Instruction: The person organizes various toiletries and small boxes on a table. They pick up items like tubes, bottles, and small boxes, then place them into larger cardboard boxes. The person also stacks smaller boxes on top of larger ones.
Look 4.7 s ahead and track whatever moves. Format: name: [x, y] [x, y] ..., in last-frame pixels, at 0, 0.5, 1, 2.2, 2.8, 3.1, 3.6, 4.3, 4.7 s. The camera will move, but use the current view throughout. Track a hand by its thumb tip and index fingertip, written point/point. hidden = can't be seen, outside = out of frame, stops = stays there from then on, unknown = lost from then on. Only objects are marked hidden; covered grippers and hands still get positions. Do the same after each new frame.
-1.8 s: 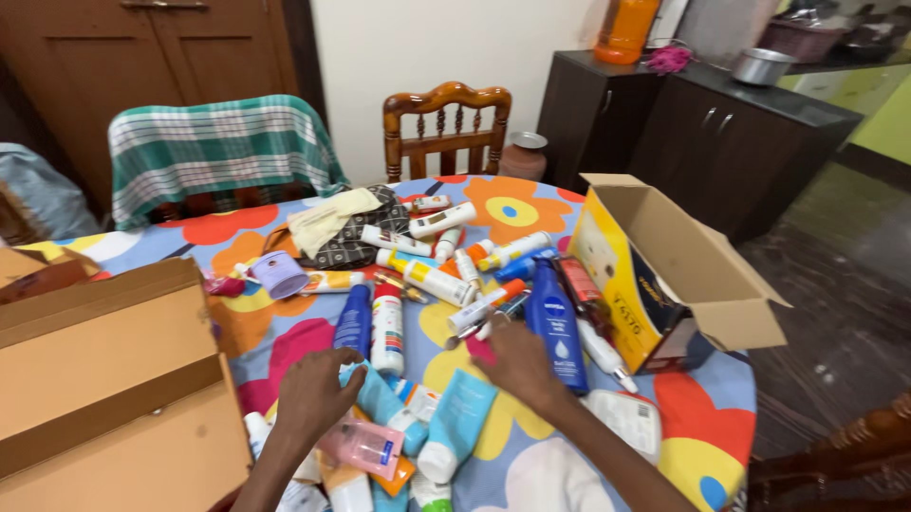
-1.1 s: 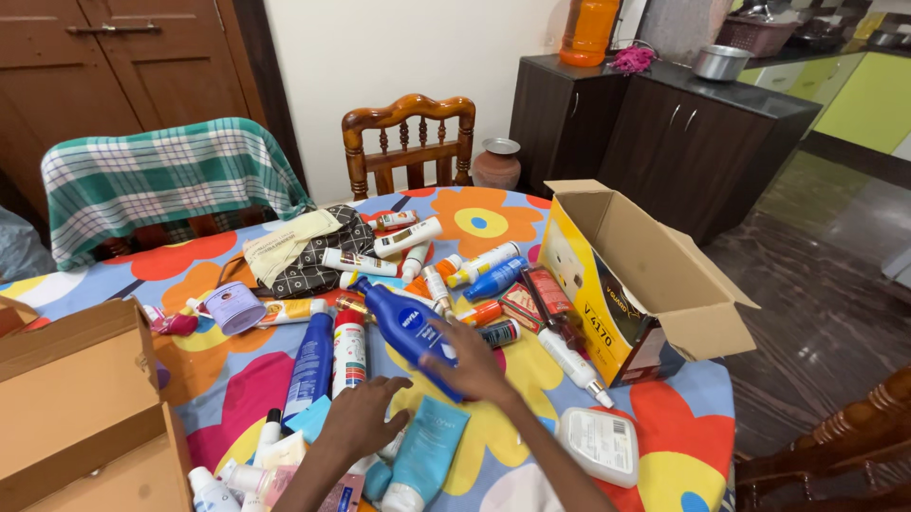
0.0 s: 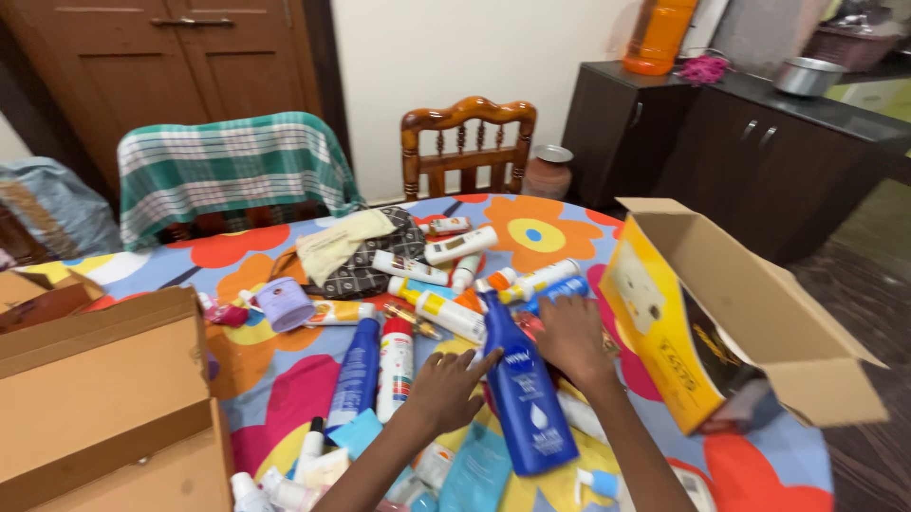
large blue Nivea pump bottle: [524, 391] [457, 390] stops
black patterned and cream cloth bag: [356, 249] [364, 239] [450, 90] [502, 232] stops
flat open brown cardboard box: [100, 412] [100, 412] outside outside outside outside outside outside outside
red and blue toothpaste tube: hidden hidden hidden outside [7, 354] [39, 345] [113, 270] [269, 315] [341, 221]
open yellow V-Guard carton: [719, 320] [609, 300] stops
left hand: [478, 403]/[496, 345] [279, 341]/[266, 339] [212, 372]/[207, 353] outside outside outside outside outside [41, 391]/[58, 370]
right hand: [537, 333]/[542, 305] [353, 271]/[354, 269] [504, 117]/[532, 111] [257, 392]/[268, 369] [109, 370]/[90, 358] outside [178, 273]/[170, 238] [233, 311]/[245, 283] [361, 240]/[368, 209]

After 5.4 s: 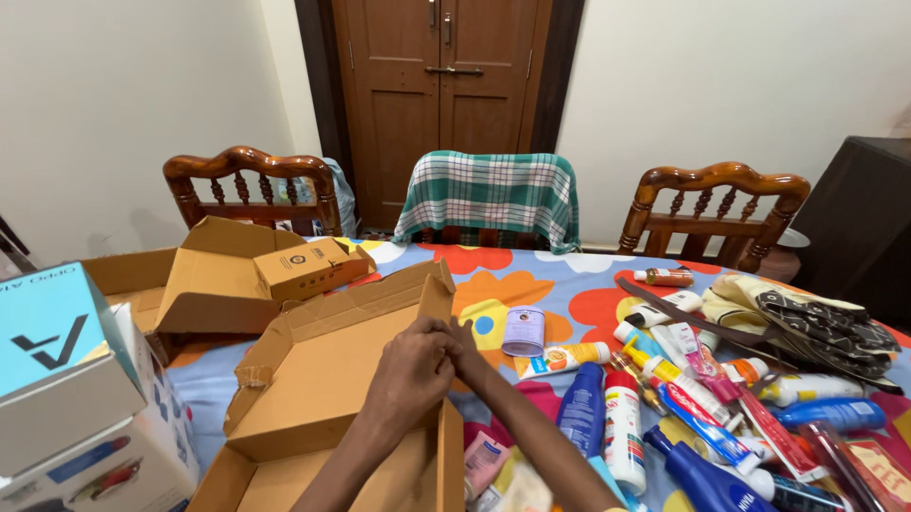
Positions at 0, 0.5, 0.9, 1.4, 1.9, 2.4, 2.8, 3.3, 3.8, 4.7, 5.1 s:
flat open brown cardboard box: [342, 420] [319, 407] [321, 419] [330, 456] [330, 456] [346, 436] [329, 409] [332, 389] [377, 375] [378, 376] [397, 377]
turquoise tube with white cap: hidden hidden hidden outside outside outside [566, 503] [307, 453] [323, 459] stops
yellow bottle with purple cap: [509, 316] [559, 303] [576, 312] [435, 317] [435, 317] [435, 317] [435, 317] [435, 317] [435, 317] [435, 317] [467, 297]
left hand: [444, 360]/[456, 352] [428, 338]/[438, 331] [440, 343]/[442, 337] [535, 504]/[529, 482] outside [430, 503]/[423, 493] [425, 460]/[427, 442] [229, 462]/[224, 448] [320, 456]/[287, 431] [319, 472]/[275, 418] [339, 488]/[304, 420]
right hand: [430, 343]/[433, 332] [559, 334]/[561, 305] [574, 342]/[577, 328] [603, 429]/[598, 404] outside outside/[682, 479] outside/[530, 479] [340, 435]/[314, 427] [370, 467]/[345, 422] [492, 321]/[487, 307] [478, 320]/[478, 306]

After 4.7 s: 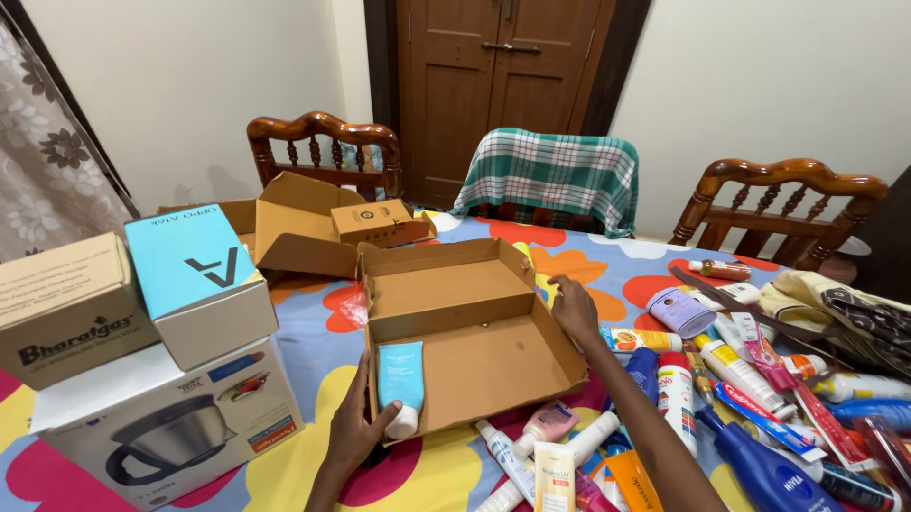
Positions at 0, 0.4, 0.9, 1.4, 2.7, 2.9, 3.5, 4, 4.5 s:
turquoise tube with white cap: outside outside outside outside outside outside outside [673, 497] [570, 354]
yellow bottle with purple cap: [524, 256] [536, 268] [551, 267] [611, 304] [760, 400] stops
cream and peach tube with white cap: [555, 478] [555, 478] [555, 478] [555, 478] [539, 510] [541, 502] [539, 448] [548, 464] [542, 461]
orange tube: [633, 484] [633, 484] [633, 484] [633, 484] [633, 484] [640, 505] [647, 436] [681, 436] [707, 500]
left hand: [399, 405]/[362, 354] [418, 420]/[389, 358] [423, 428]/[394, 357] [422, 426]/[391, 362] outside outside [548, 486]/[584, 451] [556, 482]/[571, 453] [562, 473]/[539, 392]
right hand: [558, 294]/[553, 280] [539, 293]/[539, 281] [547, 291]/[544, 287] [621, 312]/[615, 296] outside outside outside/[627, 499] outside/[676, 496] [586, 388]/[610, 378]

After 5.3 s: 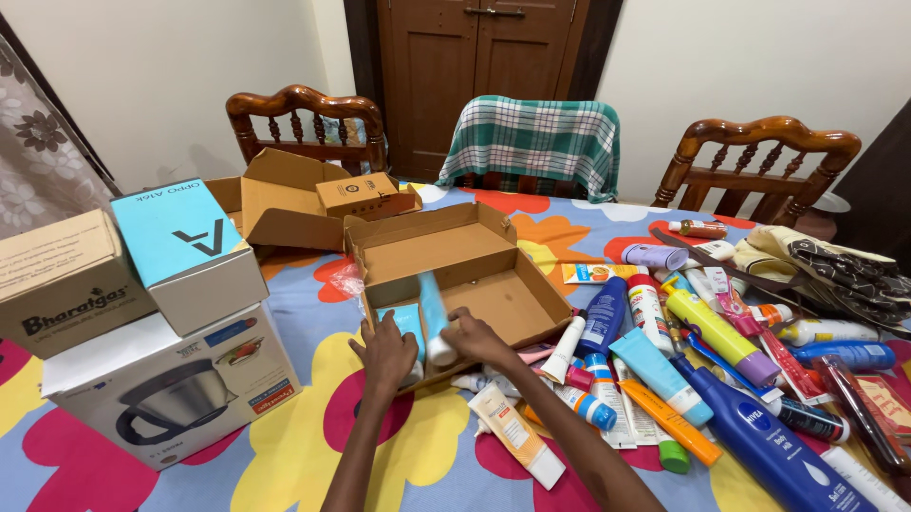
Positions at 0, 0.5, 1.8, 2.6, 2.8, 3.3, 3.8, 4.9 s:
slim turquoise tube with blue cap: [659, 374] [659, 374] [469, 307] [461, 321] stops
white and orange tube with blue cap: [585, 405] [585, 405] [585, 405] [585, 405] [585, 405] [575, 401] [596, 381] [483, 309]
cream and peach tube with white cap: [515, 434] [515, 434] [515, 434] [515, 434] [515, 434] [515, 445] [515, 398] [416, 306]
left hand: [407, 337]/[386, 314] [411, 338]/[401, 314] [396, 339]/[373, 303] [442, 338]/[431, 321] [439, 340]/[438, 329] [492, 451]/[513, 408] [495, 404]/[502, 365] [420, 309]/[434, 314]
right hand: [445, 333]/[454, 320] [436, 335]/[456, 330] [466, 290]/[463, 291] [555, 331]/[556, 326] [595, 358]/[595, 353] [579, 421]/[591, 398] [607, 390]/[607, 368] [487, 320]/[502, 326]

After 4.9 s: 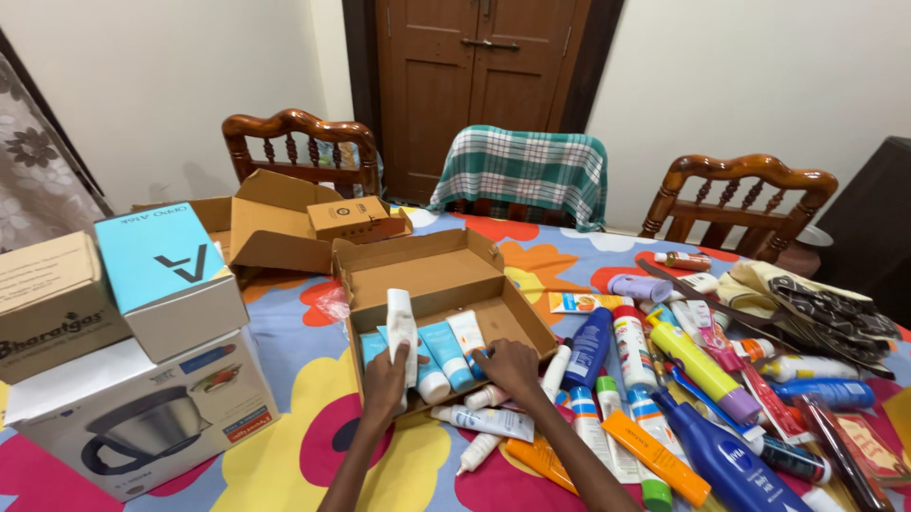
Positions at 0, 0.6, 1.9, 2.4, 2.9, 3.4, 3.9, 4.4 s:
white and orange tube with blue cap: [587, 415] [585, 402] [485, 341] stops
white and orange tube with blue cap: hidden hidden hidden [556, 400] [575, 364] [506, 317] [509, 330] [521, 348]
right hand: [472, 351]/[487, 358] [568, 401]/[580, 379] [505, 329]/[510, 337] [562, 436]/[582, 413] [570, 387]/[579, 349] [525, 329]/[507, 323] [517, 352]/[522, 339] [539, 410]/[539, 403]

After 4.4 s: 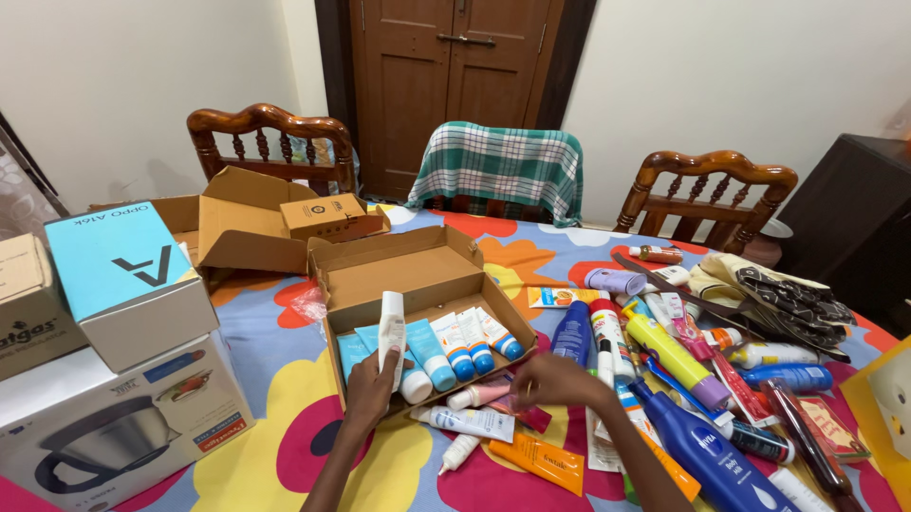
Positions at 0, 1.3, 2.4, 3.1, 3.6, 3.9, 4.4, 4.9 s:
cream and peach tube with white cap: [391, 337] [389, 340] [434, 332] [466, 320] [455, 324] stops
pale pink tube with white cap: [480, 394] [500, 314] [476, 320] stops
white tube with blue lettering: [467, 421] [467, 421] [467, 421] [468, 425] [462, 421] [448, 344] [450, 319] [447, 326]
white tube with nozzle tip: [460, 451] [460, 451] [460, 451] [460, 451] [460, 451] [460, 451] [460, 451] [478, 429]
left hand: [395, 347]/[406, 351] [393, 346]/[406, 352] [433, 353]/[436, 330] [439, 428]/[462, 412] [432, 422]/[447, 407] [430, 366]/[406, 318] [420, 352]/[399, 318] [469, 455]/[465, 427]
right hand: [520, 407]/[520, 399] [522, 314]/[523, 314] [442, 374]/[436, 353] [492, 340]/[478, 328] [478, 406]/[466, 383] [464, 382]/[463, 338] [448, 337]/[472, 325] [524, 474]/[522, 434]

